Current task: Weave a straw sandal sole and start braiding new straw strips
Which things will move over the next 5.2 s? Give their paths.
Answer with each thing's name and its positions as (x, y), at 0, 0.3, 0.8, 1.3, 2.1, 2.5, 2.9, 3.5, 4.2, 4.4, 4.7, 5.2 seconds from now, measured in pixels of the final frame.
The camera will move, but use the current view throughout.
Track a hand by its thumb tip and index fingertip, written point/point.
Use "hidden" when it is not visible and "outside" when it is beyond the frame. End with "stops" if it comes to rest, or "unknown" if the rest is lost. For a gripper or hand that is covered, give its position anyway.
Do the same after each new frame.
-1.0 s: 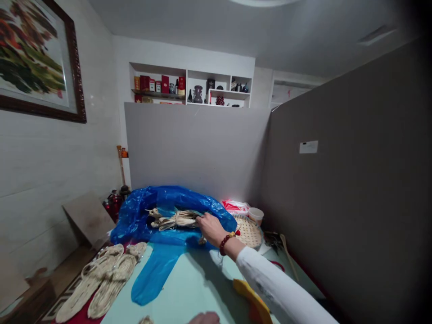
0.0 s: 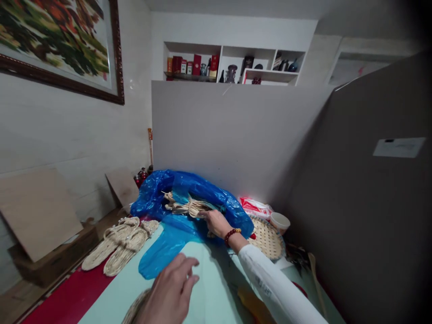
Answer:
pale straw husk strip: hidden hidden (198, 211) (204, 210) (224, 213) (225, 214) (213, 217) (180, 219) (154, 234) (151, 237) (148, 243) (120, 234)
pale straw husk piece: hidden hidden hidden hidden (221, 216) (220, 219) (210, 211) (196, 214) (166, 222) (163, 224) (164, 223) hidden
left hand: (196, 271)/(202, 268) (203, 222)/(202, 212) (195, 212)/(195, 204) (197, 212)/(197, 204) (187, 210)/(187, 203) (209, 203)/(209, 199) (205, 200)/(205, 198) (169, 208)/(172, 204) (149, 230)/(154, 225) (152, 233)/(155, 229) (149, 232)/(153, 228) (119, 223)/(123, 216)

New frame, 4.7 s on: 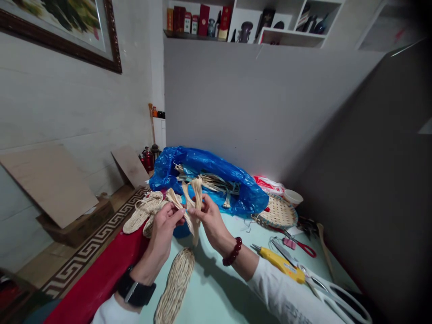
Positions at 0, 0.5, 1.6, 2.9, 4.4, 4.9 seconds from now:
pale straw husk strip: (184, 212) (156, 205) (256, 294) (257, 284) (251, 298) (251, 288)
pale straw husk piece: (198, 196) hidden (214, 197) stops
left hand: (183, 204)/(184, 201) (155, 196)/(155, 190) (266, 280)/(257, 286) (258, 289)/(249, 297) (252, 271)/(246, 280) (252, 273)/(246, 279)

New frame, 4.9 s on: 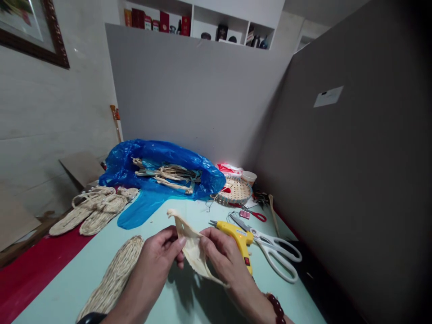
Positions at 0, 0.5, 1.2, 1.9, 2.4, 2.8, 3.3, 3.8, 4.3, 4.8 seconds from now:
pale straw husk strip: (194, 252) (201, 256) (197, 266) (206, 271) (203, 269) (200, 268) (199, 267) (199, 267) (210, 262) (197, 247)
left hand: (193, 235)/(190, 245) (200, 242)/(196, 245) (189, 233)/(188, 234) (197, 238)/(195, 244) (203, 242)/(196, 247) (197, 237)/(194, 247) (199, 239)/(199, 236) (194, 237)/(200, 234) (192, 239)/(191, 239) (194, 238)/(194, 251)
right hand: (200, 237)/(198, 249) (203, 232)/(202, 244) (196, 240)/(196, 257) (198, 235)/(197, 243) (199, 236)/(200, 241) (198, 236)/(199, 244) (198, 237)/(200, 244) (202, 236)/(201, 244) (203, 230)/(207, 238) (205, 228)/(210, 243)

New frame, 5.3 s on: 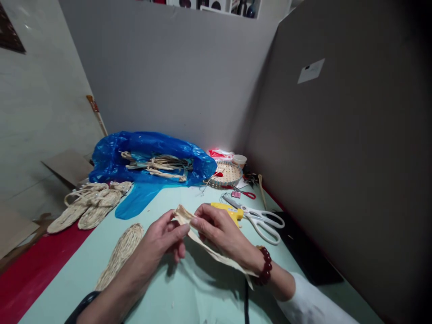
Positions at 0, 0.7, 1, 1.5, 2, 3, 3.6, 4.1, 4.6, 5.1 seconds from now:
pale straw husk strip: (201, 240) (190, 250) (190, 248) (189, 250) (190, 251) (190, 251) (181, 244) (167, 231) (159, 217) (190, 236)
left hand: (193, 220)/(191, 218) (187, 222)/(185, 228) (190, 226)/(187, 227) (191, 230)/(189, 222) (194, 237)/(192, 231) (191, 226)/(189, 217) (183, 213)/(178, 220) (149, 199)/(152, 204) (150, 192)/(149, 203) (195, 213)/(196, 221)
right hand: (191, 218)/(198, 229) (185, 228)/(189, 240) (186, 227)/(189, 235) (184, 231)/(189, 235) (186, 233)/(192, 238) (186, 228)/(191, 234) (182, 249)/(186, 246) (187, 266)/(189, 261) (209, 227)/(207, 231) (190, 226)/(193, 226)

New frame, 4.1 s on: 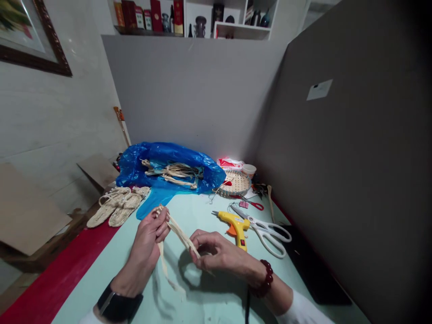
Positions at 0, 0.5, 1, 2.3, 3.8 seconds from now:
pale straw husk strip: (180, 235) (173, 223) (199, 241) (202, 230) (198, 237)
left hand: (165, 206)/(168, 210) (167, 201)/(166, 210) (203, 222)/(204, 229) (205, 226)/(200, 231) (204, 220)/(201, 233)
right hand: (196, 267)/(197, 263) (215, 235)/(214, 238) (199, 233)/(202, 233) (204, 223)/(208, 232) (202, 234)/(198, 239)

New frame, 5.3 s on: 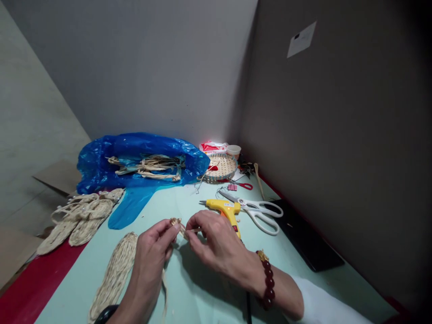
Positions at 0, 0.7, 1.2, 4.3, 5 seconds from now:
pale straw husk strip: (180, 232) (179, 246) (192, 246) (173, 241) (176, 242)
pink binder clip: (232, 188) (232, 188) (232, 188) (225, 172) (192, 218)
left hand: (183, 222)/(181, 230) (190, 228)/(186, 238) (197, 233)/(196, 243) (178, 225)/(169, 228) (178, 222)/(179, 229)
right hand: (189, 232)/(187, 234) (183, 233)/(179, 222) (190, 221)/(194, 225) (230, 170)/(231, 174) (193, 219)/(191, 215)

